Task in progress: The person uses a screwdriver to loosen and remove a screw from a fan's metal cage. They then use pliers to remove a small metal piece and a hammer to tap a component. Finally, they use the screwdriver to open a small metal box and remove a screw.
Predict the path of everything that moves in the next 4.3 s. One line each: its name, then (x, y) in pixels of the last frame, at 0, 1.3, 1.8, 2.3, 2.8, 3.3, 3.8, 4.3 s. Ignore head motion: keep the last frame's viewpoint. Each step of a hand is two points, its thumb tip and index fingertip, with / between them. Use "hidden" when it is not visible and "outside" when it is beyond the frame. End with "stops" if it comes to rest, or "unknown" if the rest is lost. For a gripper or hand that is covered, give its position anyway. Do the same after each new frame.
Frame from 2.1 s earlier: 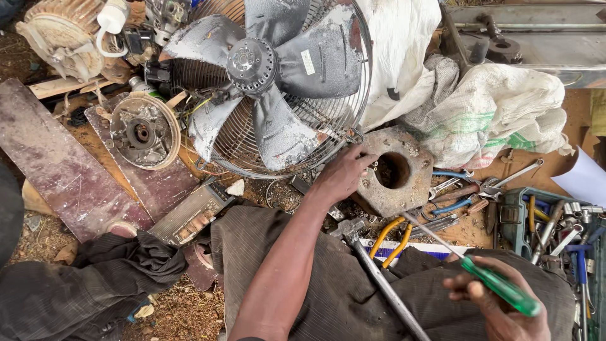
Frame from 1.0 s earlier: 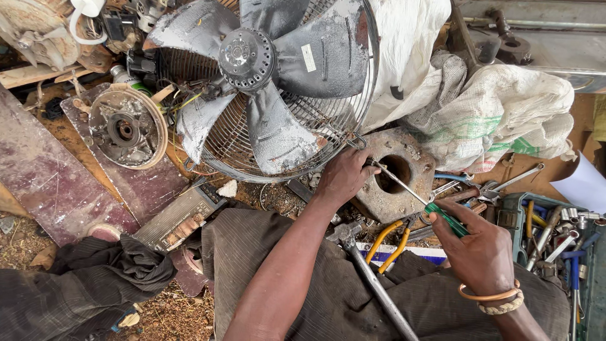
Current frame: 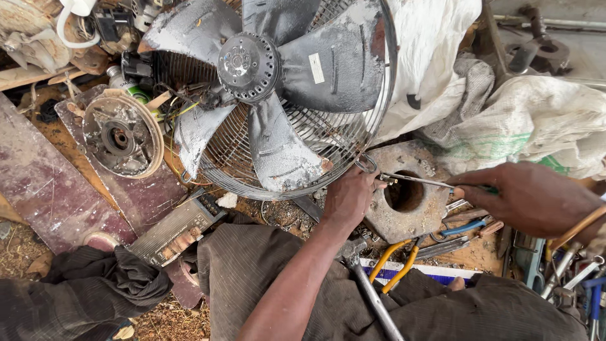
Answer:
green-handled screwdriver: (451, 186) (458, 190) (458, 183) (459, 186) (464, 186) (463, 183) (463, 174) (463, 185)
left hand: (368, 185)/(374, 176) (378, 187)/(375, 190) (379, 183)/(373, 177) (382, 176)/(381, 171) (382, 182)/(375, 176) (377, 184)/(374, 174) (377, 184)/(370, 177) (382, 181)/(375, 167)
right hand: (466, 195)/(464, 188) (485, 211)/(464, 182) (477, 203)/(465, 177) (472, 206)/(467, 181) (485, 208)/(467, 185) (471, 196)/(464, 169) (475, 194)/(474, 172) (470, 193)/(469, 178)

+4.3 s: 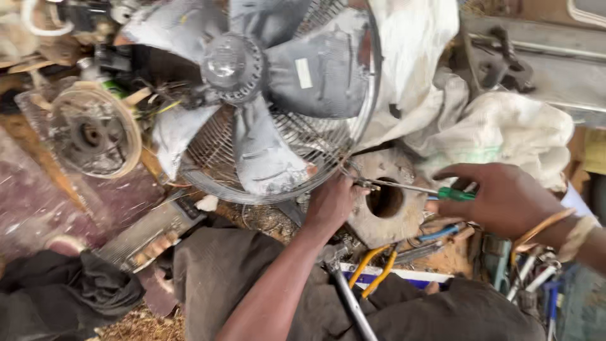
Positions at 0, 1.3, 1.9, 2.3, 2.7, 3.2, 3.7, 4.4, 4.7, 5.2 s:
green-handled screwdriver: (438, 192) (438, 180) (436, 194) (440, 191) (437, 189) (433, 188) (444, 192) (447, 191) (470, 197) (407, 190)
left hand: (362, 186)/(356, 172) (361, 189)/(355, 166) (361, 188)/(356, 169) (365, 187)/(355, 179) (357, 188)/(359, 167) (365, 189)/(369, 173) (368, 190)/(369, 174) (366, 192)/(367, 177) (369, 192)/(373, 179) (384, 198)/(386, 182)
right hand: (445, 200)/(444, 186) (445, 202)/(438, 173) (443, 198)/(450, 194) (448, 200)/(456, 194) (443, 198)/(451, 168) (461, 199)/(471, 183) (420, 190)/(446, 171) (428, 189)/(454, 166) (449, 182)/(454, 177) (401, 190)/(393, 191)

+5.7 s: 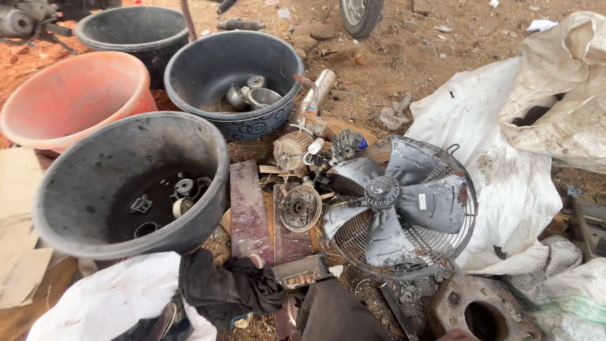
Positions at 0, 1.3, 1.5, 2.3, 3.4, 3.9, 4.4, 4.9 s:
left hand: (470, 330)/(469, 324) outside outside (306, 315)/(315, 302) (311, 302)/(310, 293) (314, 317)/(310, 320) (291, 337)/(286, 327) (287, 308)/(286, 295)
right hand: (450, 308)/(447, 309) outside outside outside unknown

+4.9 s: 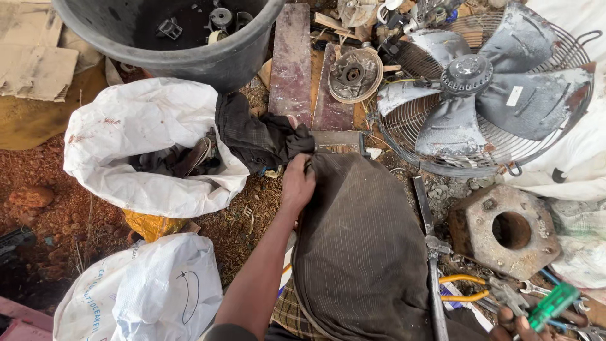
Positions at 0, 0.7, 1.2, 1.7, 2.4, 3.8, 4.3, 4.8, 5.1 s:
green-handled screwdriver: (538, 320) (495, 298) (491, 313) (484, 313) (487, 328) outside outside outside (489, 333)
small grey metal valve body: (507, 296) (468, 265) (489, 286) (472, 279) (467, 325) (485, 320) (494, 307) (480, 318) (483, 317)
left hand: (313, 175)/(315, 163) (416, 237)/(423, 210) (472, 268)/(474, 262) (459, 249)/(462, 253) (428, 237)/(428, 236) outside/(515, 317) (505, 308)/(505, 292) (488, 335)/(497, 310) (487, 328)/(498, 312)
right hand: (514, 310)/(518, 295) (479, 287)/(486, 275) (488, 292)/(486, 285) (480, 291)/(479, 284) (480, 316)/(480, 312) (493, 336)/(490, 326) (500, 324)/(496, 314) (481, 331)/(482, 321) (481, 326)/(479, 307)

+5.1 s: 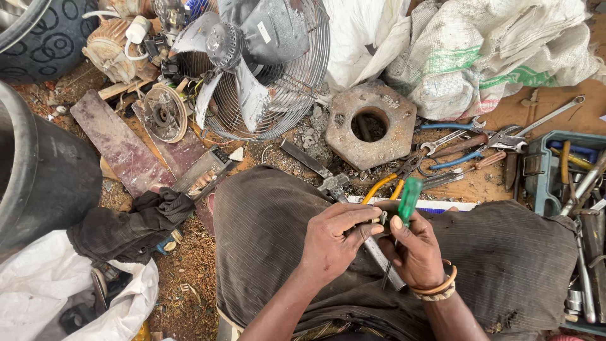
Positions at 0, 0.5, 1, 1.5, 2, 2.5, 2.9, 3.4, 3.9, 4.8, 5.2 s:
green-handled screwdriver: (401, 223) (419, 212) (352, 141) (340, 213) (380, 219) (399, 217) (407, 226) outside outside (432, 261) (429, 217)
small grey metal valve body: (381, 219) (285, 207) (291, 214) (297, 221) (348, 216) (362, 219) (340, 241) (335, 203) (350, 203) (413, 251) (387, 203)
left hand: (379, 229)/(378, 210) (287, 185)/(289, 179) (285, 224)/(286, 220) (296, 227)/(295, 209) (342, 222)/(339, 207) (350, 218)/(359, 213) (344, 207)/(355, 207) (340, 182)/(349, 186) (348, 188)/(356, 181) (426, 277)/(425, 225) (385, 206)/(393, 188)
right hand: (390, 224)/(383, 208) (407, 209)/(405, 203) (354, 162)/(352, 145) (320, 213)/(314, 197) (370, 216)/(362, 205) (388, 210)/(380, 210) (388, 220)/(386, 210) outside outside (433, 256)/(416, 236) (422, 214)/(424, 197)

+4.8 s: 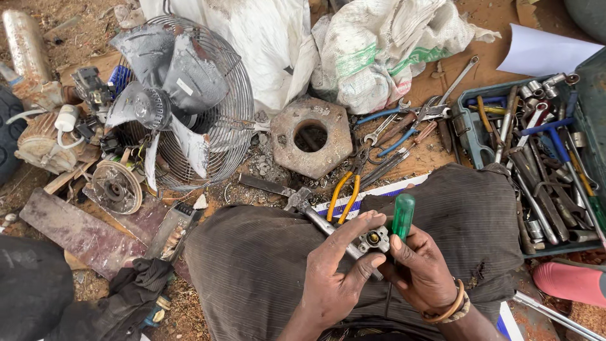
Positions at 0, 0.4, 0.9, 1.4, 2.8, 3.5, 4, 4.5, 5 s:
green-handled screwdriver: (398, 242) (385, 202) (406, 141) stops
small grey metal valve body: (373, 240) (339, 204) (325, 183) (330, 193) (382, 201) (383, 228) (384, 232) (406, 227) (461, 241)
small brass tube fitting: (374, 238) hidden hidden hidden (376, 183) (359, 216) (356, 216) (381, 217) hidden
left hand: (385, 260)/(369, 213) (337, 207)/(341, 188) (315, 181)/(324, 179) (321, 176)/(331, 177) (335, 186)/(339, 187) (353, 220)/(361, 211) (352, 226)/(344, 215) (331, 203)/(327, 200) (303, 193)/(303, 177)
right hand: (395, 237)/(377, 224) (375, 202)/(374, 186) (348, 182)/(354, 155) (351, 149)/(352, 130) (383, 184)/(376, 173) (358, 223)/(360, 206) (364, 221)/(362, 209) (384, 224)/(380, 210) outside

